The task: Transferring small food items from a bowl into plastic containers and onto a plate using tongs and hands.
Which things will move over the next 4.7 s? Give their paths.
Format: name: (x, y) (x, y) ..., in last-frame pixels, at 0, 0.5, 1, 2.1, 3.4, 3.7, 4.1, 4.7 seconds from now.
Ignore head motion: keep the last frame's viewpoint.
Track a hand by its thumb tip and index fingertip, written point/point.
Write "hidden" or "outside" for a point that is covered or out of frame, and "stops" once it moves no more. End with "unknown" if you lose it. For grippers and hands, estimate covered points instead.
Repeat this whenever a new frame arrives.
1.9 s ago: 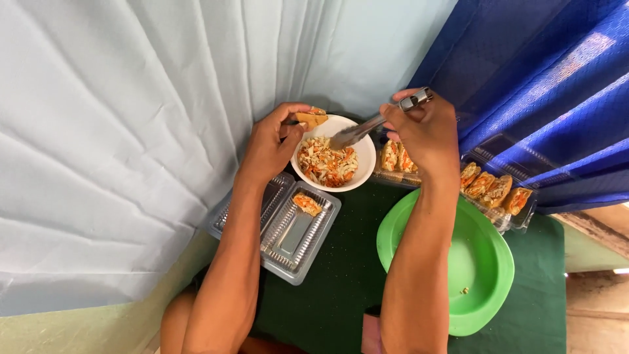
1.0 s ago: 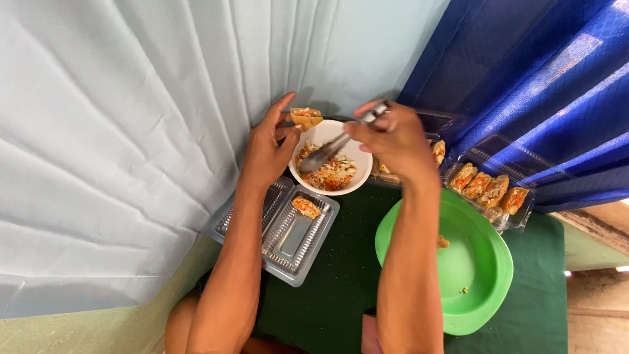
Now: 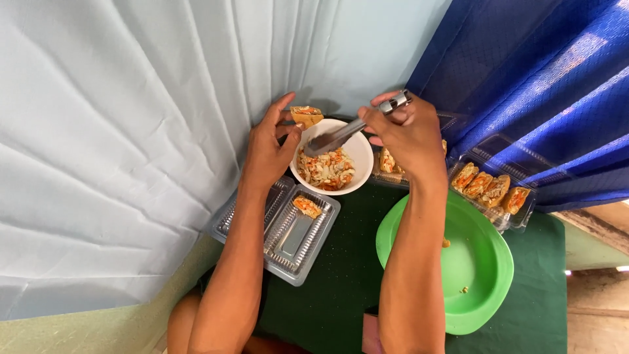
metal tongs: (357, 124) (387, 122) (388, 124) (386, 109) (399, 120) (392, 127) (410, 116) (395, 114)
stuffed fried tofu piece: (307, 116) (305, 117) (306, 118) (311, 132) (310, 129) (314, 134) (320, 136) (324, 140)
left hand: (297, 130)/(292, 94) (295, 129)/(290, 96) (297, 134)/(292, 97) (304, 146)/(306, 115) (302, 139)/(306, 117) (306, 145)/(310, 123) (306, 142)/(316, 122) (311, 146)/(323, 129)
right hand: (363, 111)/(375, 107) (390, 111)/(401, 107) (390, 114)/(398, 109) (415, 94)/(415, 100) (407, 107)/(415, 103) (397, 112)/(406, 110) (425, 102)/(431, 98) (416, 99)/(421, 91)

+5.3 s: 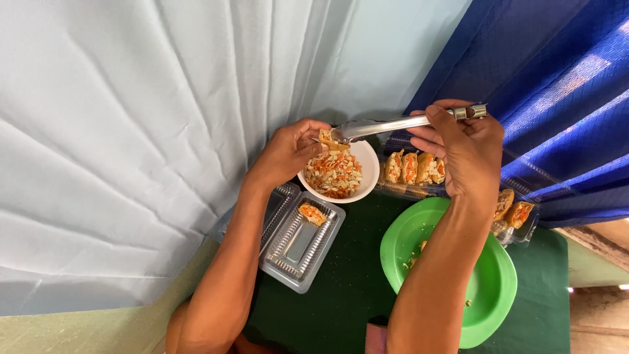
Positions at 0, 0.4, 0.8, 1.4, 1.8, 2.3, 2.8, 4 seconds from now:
metal tongs: (408, 122) (422, 119) (375, 134) (374, 142) (394, 134) (381, 132) (371, 122) (357, 188)
stuffed fried tofu piece: (332, 141) (318, 138) (313, 143) (313, 154) (312, 150) (303, 154) (299, 158) (312, 159)
left hand: (320, 150)/(330, 128) (306, 144)/(314, 123) (304, 154)/(303, 132) (306, 163)/(302, 143) (307, 160)/(301, 142) (297, 165)/(293, 144) (294, 172)/(289, 150) (305, 167)/(303, 144)
right hand: (433, 108)/(437, 107) (447, 107)/(448, 105) (380, 126)/(391, 120) (382, 127)/(392, 123) (400, 121)/(409, 118) (390, 117)/(402, 114) (376, 113)/(386, 103) (357, 188)/(370, 179)

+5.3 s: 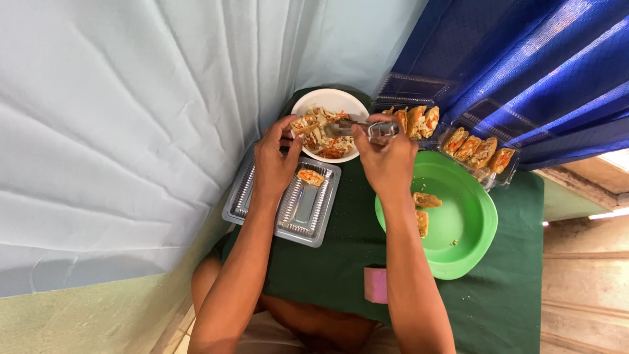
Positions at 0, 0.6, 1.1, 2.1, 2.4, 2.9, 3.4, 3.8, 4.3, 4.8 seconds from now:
metal tongs: (360, 128) (371, 138) (357, 118) (362, 133) (357, 140) (351, 128) (355, 135) (359, 140) (367, 135) (365, 141)
right hand: (356, 129)/(368, 123) (369, 139)/(383, 133) (352, 118)/(366, 110) (362, 133)/(375, 129) (354, 140)/(366, 133) (344, 129)/(359, 120) (350, 135)/(362, 131) (360, 136)/(372, 134) (367, 131)/(381, 130) (364, 139)/(373, 135)

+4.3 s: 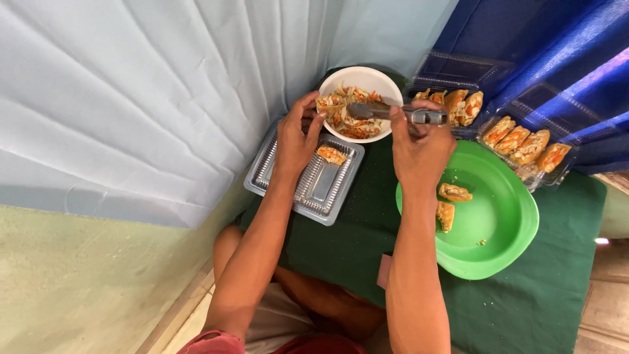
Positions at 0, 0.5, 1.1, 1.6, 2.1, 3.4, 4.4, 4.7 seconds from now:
metal tongs: (395, 113) (392, 119) (401, 114) (399, 117) (392, 120) (415, 112) (415, 107) (409, 109)
left hand: (322, 113)/(316, 90) (323, 113)/(317, 91) (324, 113)/(317, 91) (330, 116)/(327, 92) (327, 121)/(327, 98) (328, 102)/(327, 79) stops
right hand: (396, 108)/(411, 108) (392, 117)/(403, 113) (399, 112)/(414, 112) (402, 114)/(414, 114) (398, 119)/(409, 120) (417, 106)/(425, 109) (431, 106)/(437, 108) (428, 109)/(435, 106)

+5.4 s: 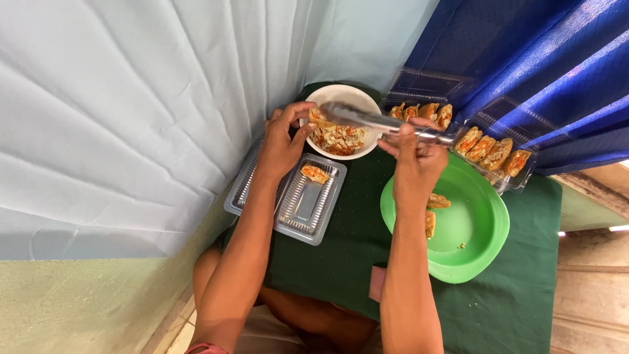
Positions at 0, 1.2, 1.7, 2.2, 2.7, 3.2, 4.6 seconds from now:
stuffed fried tofu piece: (320, 118) (324, 111) (322, 115) (326, 115) (326, 115) (326, 107) (325, 106)
right hand: (406, 124)/(411, 120) (398, 124)/(408, 124) (414, 126)/(419, 122) (422, 124)/(426, 123) (415, 120)/(412, 123) (402, 122)/(411, 122) (399, 124)/(412, 128)

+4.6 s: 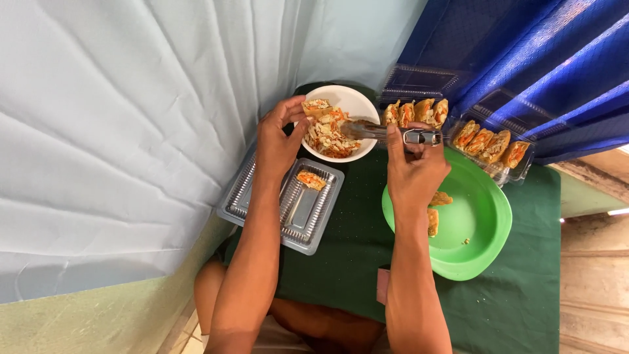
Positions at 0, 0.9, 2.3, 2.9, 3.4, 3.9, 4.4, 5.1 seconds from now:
metal tongs: (390, 133) (400, 132) (403, 126) (409, 128) (390, 133) (382, 128) (387, 134) (401, 127)
stuffed fried tofu piece: (317, 108) (320, 114) (327, 120) (318, 112) (316, 111) (317, 112) (316, 112) (323, 121)
left hand: (309, 121)/(305, 96) (307, 121)/(308, 97) (311, 129)/(318, 105) (304, 120)/(306, 98) (308, 120)/(306, 98) (308, 121)/(306, 98) (307, 121)/(305, 98) (310, 129)/(313, 102)
right hand: (393, 124)/(407, 128) (409, 125)/(419, 126) (435, 123)/(432, 126) (430, 123)/(431, 126) (392, 128)/(403, 127) (387, 125)/(396, 123) (390, 134)/(399, 130) (430, 123)/(430, 128)

